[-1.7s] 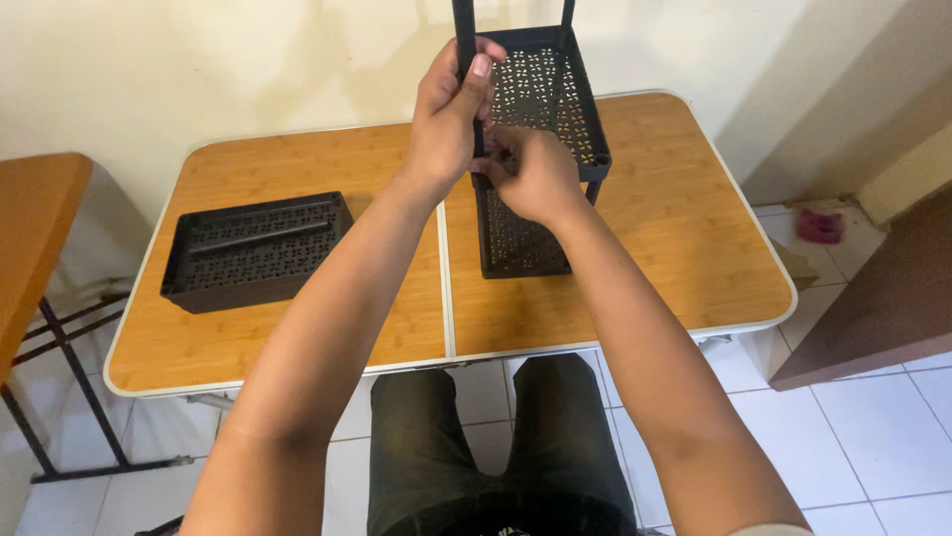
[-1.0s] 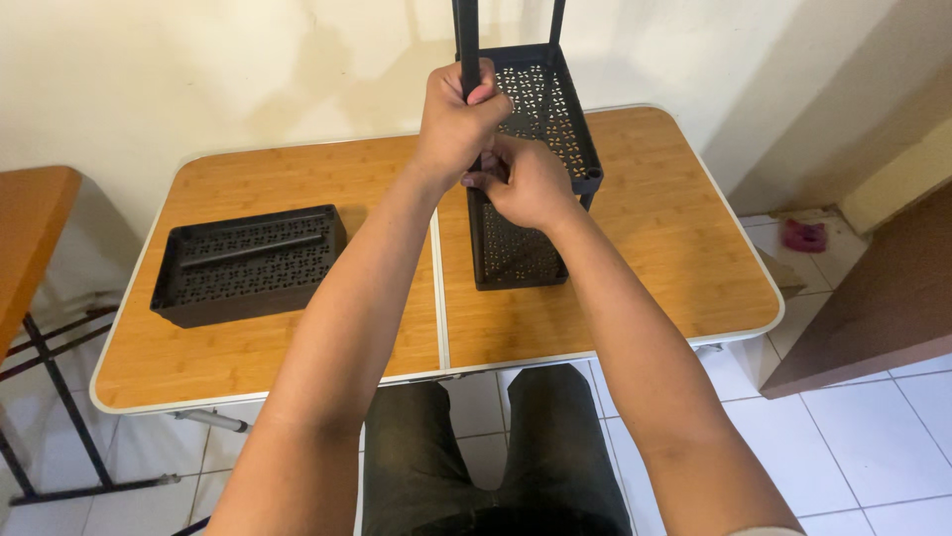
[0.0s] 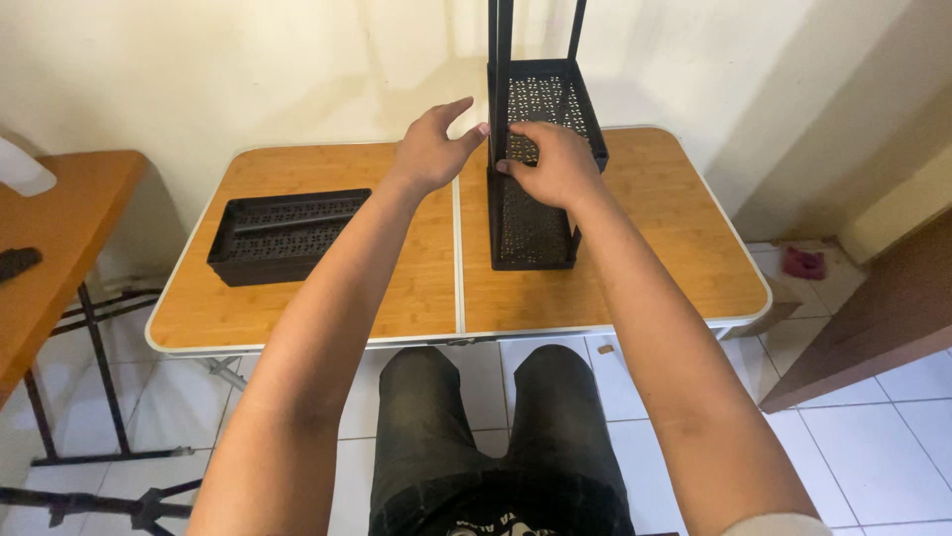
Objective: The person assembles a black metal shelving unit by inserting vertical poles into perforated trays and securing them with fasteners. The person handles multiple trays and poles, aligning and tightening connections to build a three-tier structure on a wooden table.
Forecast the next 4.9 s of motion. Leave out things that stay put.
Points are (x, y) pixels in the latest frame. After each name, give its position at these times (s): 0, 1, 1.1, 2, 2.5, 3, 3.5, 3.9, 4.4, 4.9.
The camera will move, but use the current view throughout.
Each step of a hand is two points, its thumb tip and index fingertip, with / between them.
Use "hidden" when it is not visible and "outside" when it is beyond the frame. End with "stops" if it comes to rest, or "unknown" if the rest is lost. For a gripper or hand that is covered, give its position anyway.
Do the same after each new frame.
black pole: (290, 223) (290, 223) (290, 223) (290, 223) (295, 231) (292, 221) (287, 185) (278, 137) (272, 66) (442, 66)
left hand: (485, 126)/(467, 99) (365, 168)/(331, 130) (346, 173)/(314, 140) (274, 233)/(264, 216) (270, 245)/(269, 228) (274, 234)/(259, 226) (254, 206)/(228, 196) (222, 147)/(223, 144) (303, 82)/(300, 71) (469, 105)/(472, 84)
right hand: (499, 166)/(511, 126) (396, 205)/(396, 155) (384, 209)/(382, 158) (336, 227)/(330, 205) (332, 226)/(325, 214) (340, 212)/(336, 202) (344, 173)/(337, 158) (348, 134)/(340, 122) (362, 97)/(358, 73) (473, 126)/(485, 110)

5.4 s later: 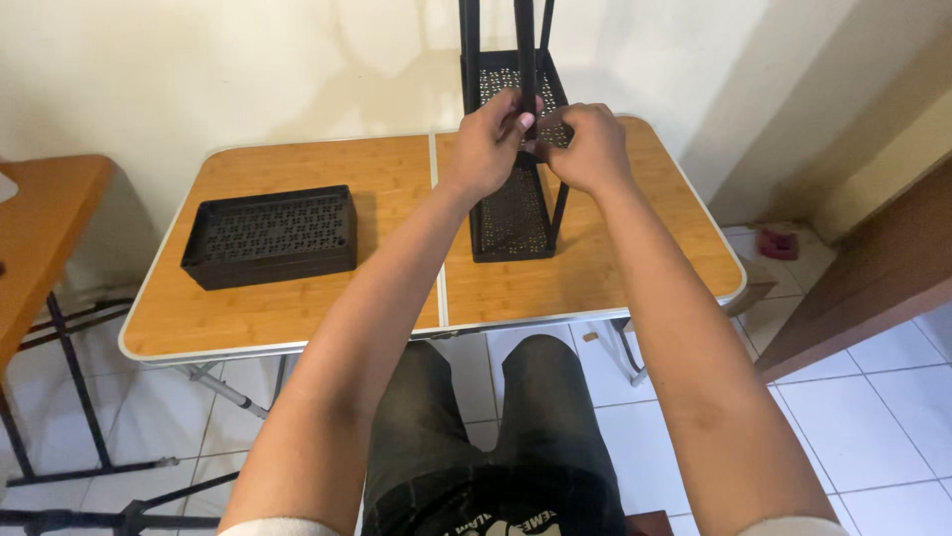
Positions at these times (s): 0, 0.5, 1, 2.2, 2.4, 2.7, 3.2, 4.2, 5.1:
black tiered shelving unit: (521, 146) (515, 150) (500, 156) stops
black pole: (525, 52) (491, 85) (468, 101) (543, 104) (542, 105) (545, 106) (552, 104) (544, 105) (543, 96)
left hand: (528, 118)/(533, 105) (506, 120)/(510, 114) (481, 127)/(487, 117) (539, 152)/(537, 139) (538, 154)/(536, 137) (538, 160)/(530, 153) (550, 161)/(556, 135) (540, 96)/(555, 74) (570, 117)/(538, 112)
right hand: (529, 149)/(546, 126) (565, 163)/(553, 154) (523, 180)/(515, 157) (554, 100)/(538, 82) (545, 102)/(524, 88) (542, 111)/(532, 108) (542, 119)/(536, 113) (539, 181)/(524, 168) (540, 181)/(524, 181)

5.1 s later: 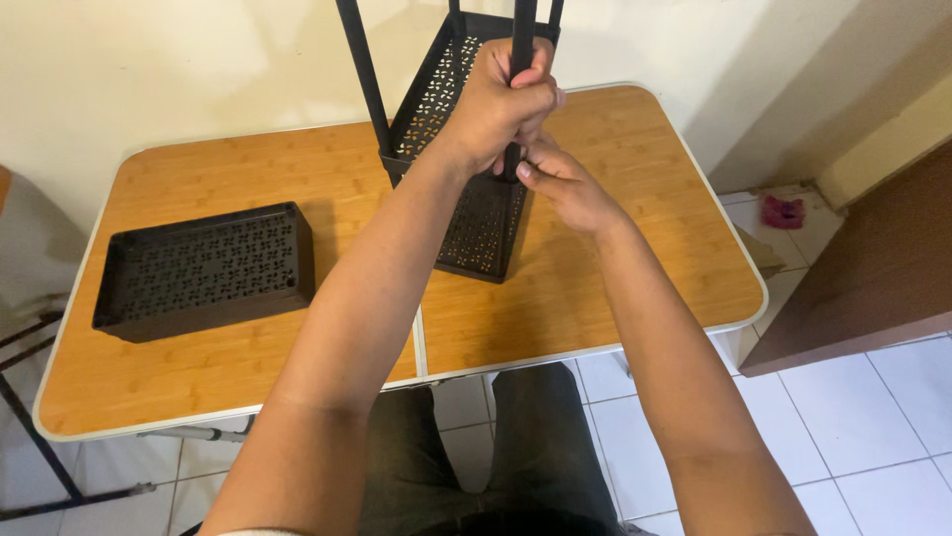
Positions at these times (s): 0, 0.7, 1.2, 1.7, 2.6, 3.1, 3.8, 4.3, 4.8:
left hand: (558, 92)/(515, 88) (520, 98)/(544, 78) (567, 108)/(534, 111) (550, 119)/(515, 117) (574, 73)/(527, 96) (561, 89)/(526, 95) (554, 38)/(543, 85) (579, 53)/(540, 91) (563, 80)/(537, 83)
right hand: (521, 168)/(501, 168) (521, 164)/(504, 146) (525, 170)/(517, 132) (516, 171)/(500, 156) (510, 176)/(497, 164) (513, 180)/(498, 159) (525, 159)/(511, 148) (523, 162)/(510, 155) (522, 165)/(509, 165)

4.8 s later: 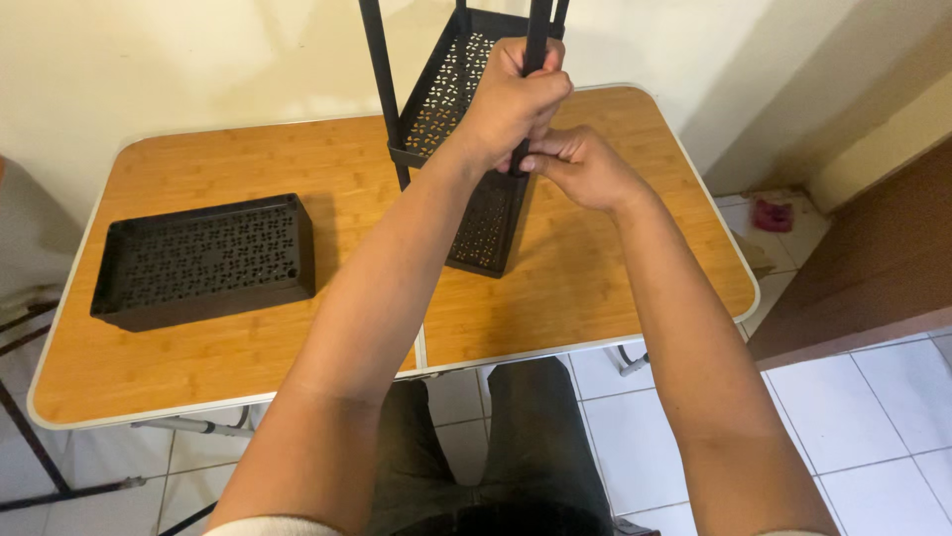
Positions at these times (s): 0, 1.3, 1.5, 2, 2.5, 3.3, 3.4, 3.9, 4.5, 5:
black tiered shelving unit: (469, 122) (494, 126) (498, 127) (518, 139) (513, 130) (500, 116) stops
black pole: (533, 63) (363, 50) stops
black perforated tray: (202, 258) (202, 258) (202, 258) (202, 258) (202, 258) (202, 258) (202, 258) (202, 258) (202, 258) (178, 244)
left hand: (566, 80)/(541, 82) (513, 199)/(496, 178) (514, 209)/(478, 183) (460, 186)/(442, 168) (409, 156)/(411, 133) (380, 170)/(364, 119) (368, 174)/(352, 121) (283, 197)/(253, 141) (142, 234)/(101, 187) (103, 262)/(72, 227)
right hand: (523, 164)/(510, 163) (570, 138)/(539, 110) (561, 144)/(539, 131) (537, 161)/(530, 152) (522, 169)/(497, 146) (497, 177)/(496, 121) (478, 181)/(476, 121) (391, 204)/(379, 142) (272, 220)/(251, 170) (252, 221)/(245, 181)

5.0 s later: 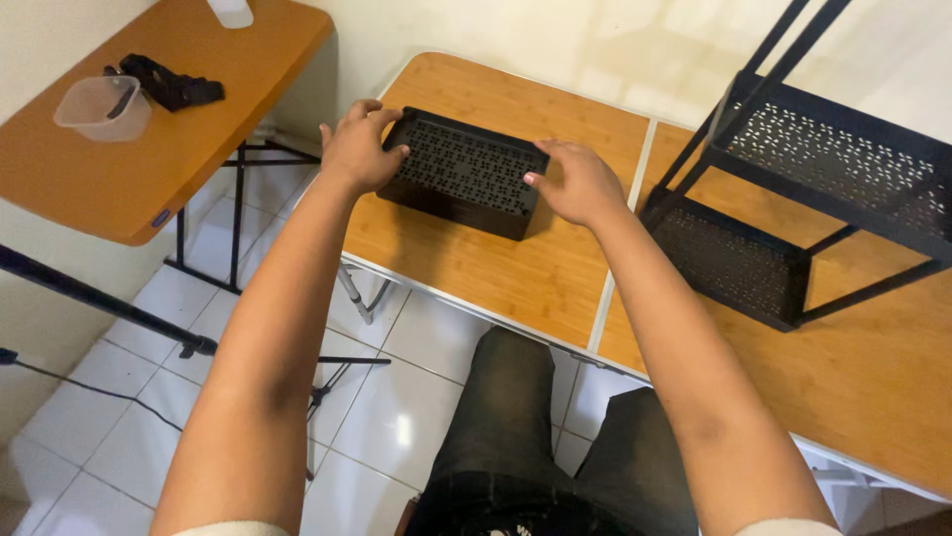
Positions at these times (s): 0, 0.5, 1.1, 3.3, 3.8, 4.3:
left hand: (404, 153)/(398, 114) (394, 174)/(378, 143) (388, 175)/(385, 159) unknown
right hand: (530, 179)/(540, 142) (521, 190)/(552, 158) (530, 199)/(555, 171) unknown

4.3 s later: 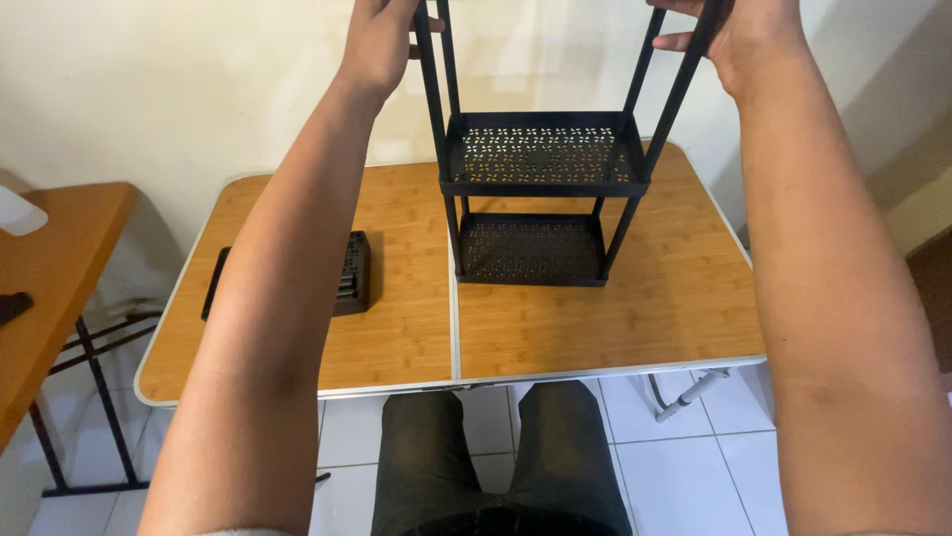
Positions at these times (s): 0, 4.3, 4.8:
black tiered shelving unit: (543, 167) (553, 176) (547, 187)
black perforated tray: hidden (578, 8) (551, 23)
left hand: outside (450, 64)/outside (476, 88)/(453, 1)

